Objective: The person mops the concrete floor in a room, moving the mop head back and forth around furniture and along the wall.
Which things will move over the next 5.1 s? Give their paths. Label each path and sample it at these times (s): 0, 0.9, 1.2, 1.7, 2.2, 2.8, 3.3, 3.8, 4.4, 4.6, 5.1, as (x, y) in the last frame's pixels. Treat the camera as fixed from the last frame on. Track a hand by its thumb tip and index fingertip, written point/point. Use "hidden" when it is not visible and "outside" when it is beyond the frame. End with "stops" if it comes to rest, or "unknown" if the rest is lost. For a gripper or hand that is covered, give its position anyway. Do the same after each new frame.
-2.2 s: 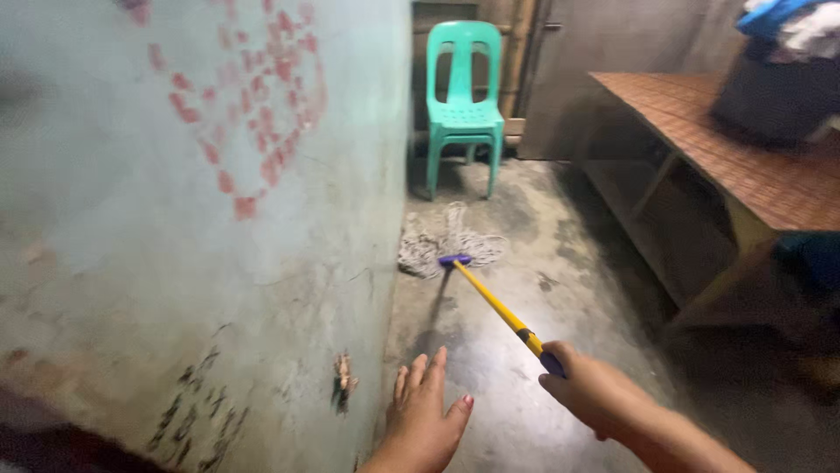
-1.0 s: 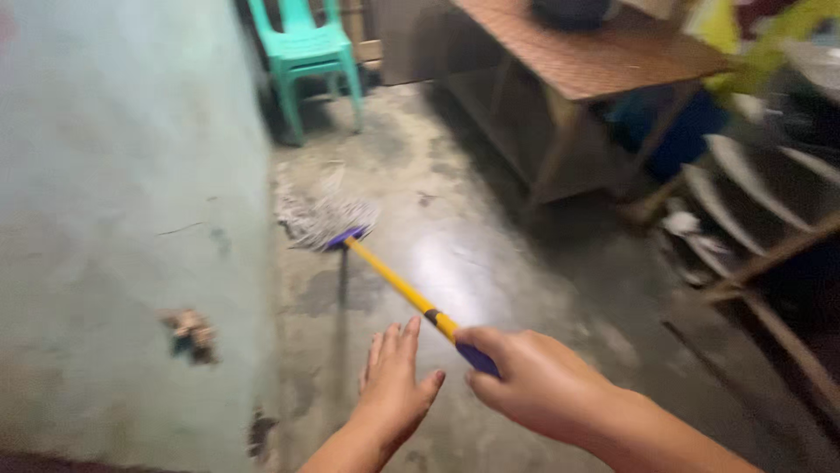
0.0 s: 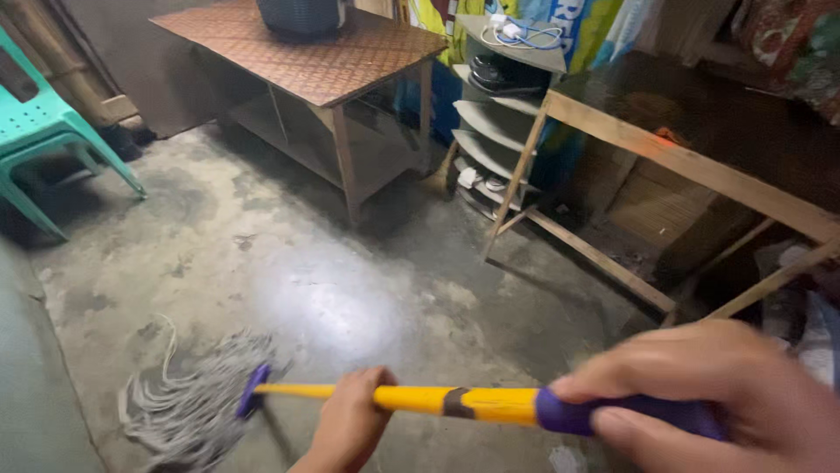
string mop with yellow and purple handle: (322, 392) outside (215, 446) (303, 380) (223, 419) (423, 310) (527, 260) (394, 322) (410, 283) (469, 247) (483, 223)
left hand: (389, 397)/(388, 389) (232, 469)/(218, 452) (313, 439)/(304, 405) (398, 391)/(390, 376) (322, 408)/(311, 386) (467, 344)/(458, 321) (543, 302)/(539, 289) (423, 355)/(420, 336) (459, 321)/(451, 304) (509, 294)/(507, 280) (503, 273)/(500, 264)
right hand: (592, 427)/(565, 396) outside outside outside/(558, 458) (442, 446)/(416, 418) (660, 367)/(623, 346) (768, 314)/(731, 299) (605, 325)/(568, 319) (623, 272)/(600, 269) (692, 278)/(671, 274) (600, 263)/(593, 255)

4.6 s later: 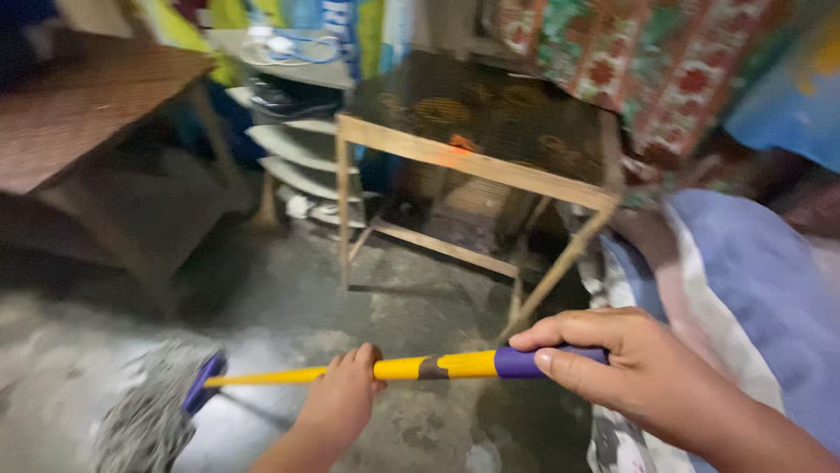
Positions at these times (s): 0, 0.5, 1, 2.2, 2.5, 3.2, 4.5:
string mop with yellow and purple handle: (302, 376) (312, 332) (181, 421) (245, 362) (276, 340) outside outside
left hand: (379, 384)/(372, 366) (366, 354)/(361, 344) (315, 391)/(301, 373) (328, 376)/(318, 365) (352, 355)/(342, 342) outside/(109, 427) outside
right hand: (544, 364)/(523, 353) (445, 394)/(438, 371) (436, 326)/(419, 320) (418, 421)/(406, 391) (448, 372)/(438, 356) (170, 453)/(166, 429) (512, 469)/(461, 406)

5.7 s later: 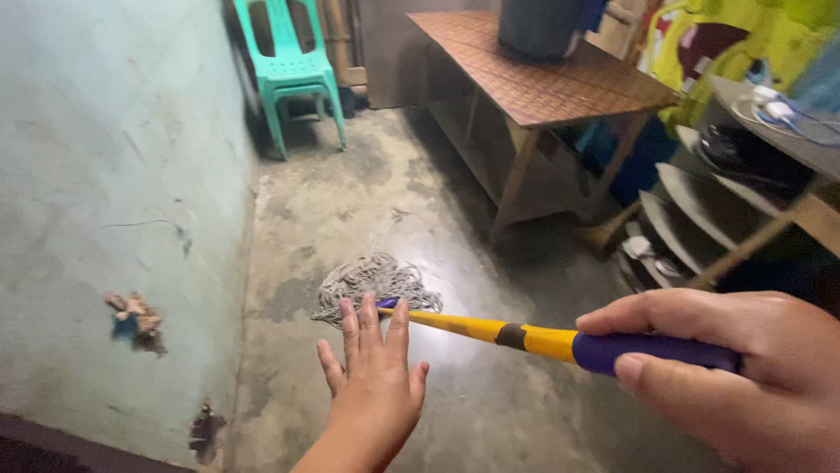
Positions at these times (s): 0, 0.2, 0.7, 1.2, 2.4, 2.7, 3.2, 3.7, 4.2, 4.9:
string mop with yellow and purple handle: (444, 322) (403, 292) (339, 269) (333, 302) (338, 229) (372, 247) (307, 221) (286, 260) (270, 269) (301, 248)
left hand: (422, 370)/(399, 303) (375, 362)/(352, 292) (279, 369)/(259, 299) (341, 358)/(327, 292) (336, 307)/(307, 252) (357, 300)/(333, 243) (292, 345)/(259, 290) (282, 355)/(256, 294) (294, 357)/(274, 295) (312, 351)/(283, 294)
right hand: (620, 371)/(604, 339) (527, 314)/(536, 301) (375, 343)/(389, 314) (472, 358)/(476, 334) (420, 268)/(426, 254) (481, 249)/(476, 230) (357, 251)/(362, 240) (344, 337)/(349, 305) (381, 295)/(389, 293) (361, 306)/(371, 285)

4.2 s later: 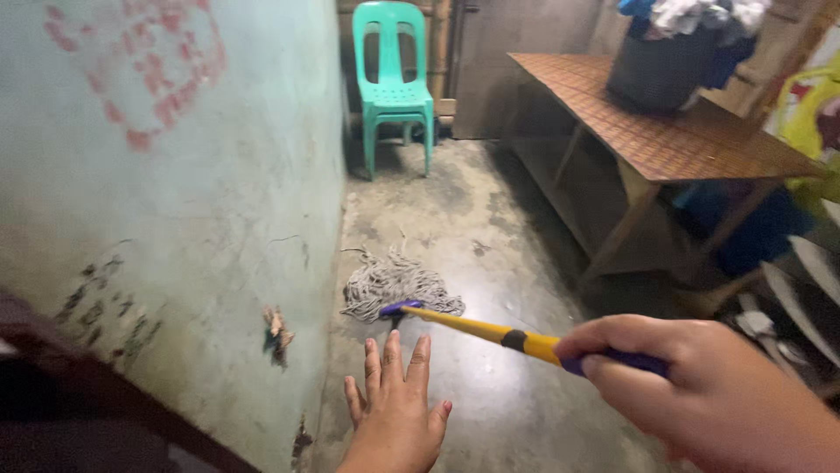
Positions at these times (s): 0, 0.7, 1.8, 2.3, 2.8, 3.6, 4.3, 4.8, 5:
string mop with yellow and purple handle: (457, 322) (468, 297) (467, 276) (501, 311) (451, 270) (521, 284) (473, 282) (523, 307) (483, 285)
left hand: (445, 408)/(421, 337) (460, 404)/(429, 336) (451, 411)/(416, 340) (464, 396)/(433, 328) (440, 395)/(407, 326) (469, 387)/(439, 319) (458, 398)/(423, 330) (464, 400)/(431, 332) (460, 406)/(426, 338)
right hand: (602, 376)/(590, 367) (541, 372)/(536, 345) (527, 353)/(527, 330) (643, 306)/(634, 316) (511, 331)/(508, 313) (650, 254)/(628, 247) (511, 346)/(497, 332) (615, 340)/(604, 323) (518, 338)/(509, 319)

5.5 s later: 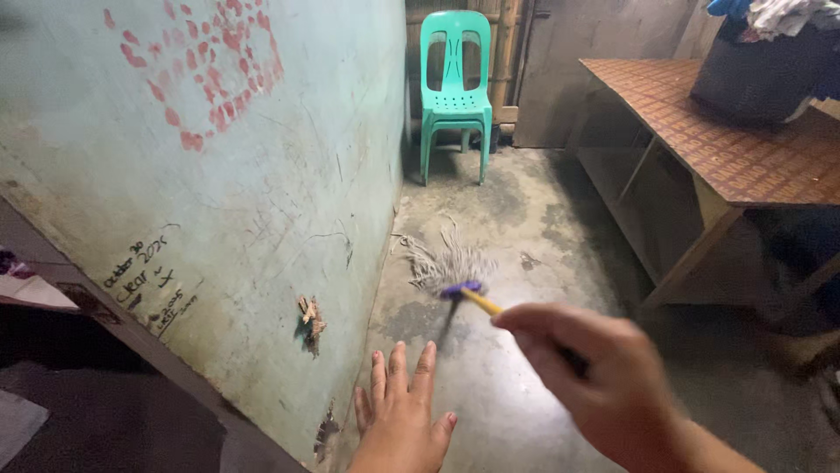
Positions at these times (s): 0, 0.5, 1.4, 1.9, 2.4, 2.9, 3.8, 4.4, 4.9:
string mop with yellow and purple handle: (480, 302) (482, 300) (507, 315) (488, 288) (498, 291) (487, 285) (511, 303) (491, 273) (486, 293)
left hand: (452, 421)/(426, 346) (436, 369)/(413, 296) (456, 382)/(440, 298) (443, 395)/(423, 314) (452, 397)/(433, 315) (447, 392)/(427, 313) (467, 397)/(452, 314) (446, 397)/(427, 319) (457, 391)/(440, 313)
right hand: (527, 348)/(510, 329) (515, 337)/(509, 318) (612, 305)/(577, 290) (542, 318)/(525, 311) (561, 334)/(537, 316) (549, 290)/(531, 279) (607, 289)/(576, 281) (538, 319)/(525, 319) (562, 289)/(546, 285)

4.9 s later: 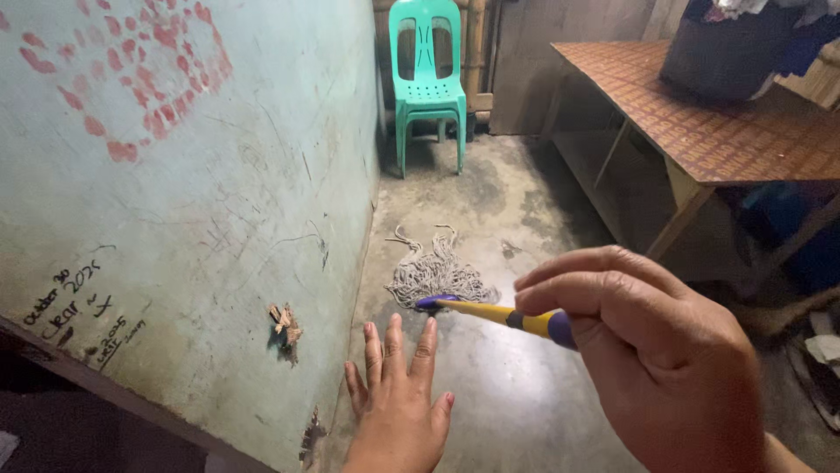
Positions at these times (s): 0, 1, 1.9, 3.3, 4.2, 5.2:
string mop with yellow and purple handle: (475, 309) (485, 287) (444, 281) (441, 293) (490, 298) (494, 318)
left hand: (449, 399)/(429, 318) (448, 404)/(430, 323) (413, 421)/(389, 340) (412, 426)/(396, 343) (471, 401)/(451, 323) (469, 396)/(443, 317)
right hand: (559, 302)/(541, 299) (546, 328)/(551, 328) (516, 313)/(509, 301) (494, 388)/(481, 372) (558, 336)/(550, 321) (574, 347)/(540, 317)

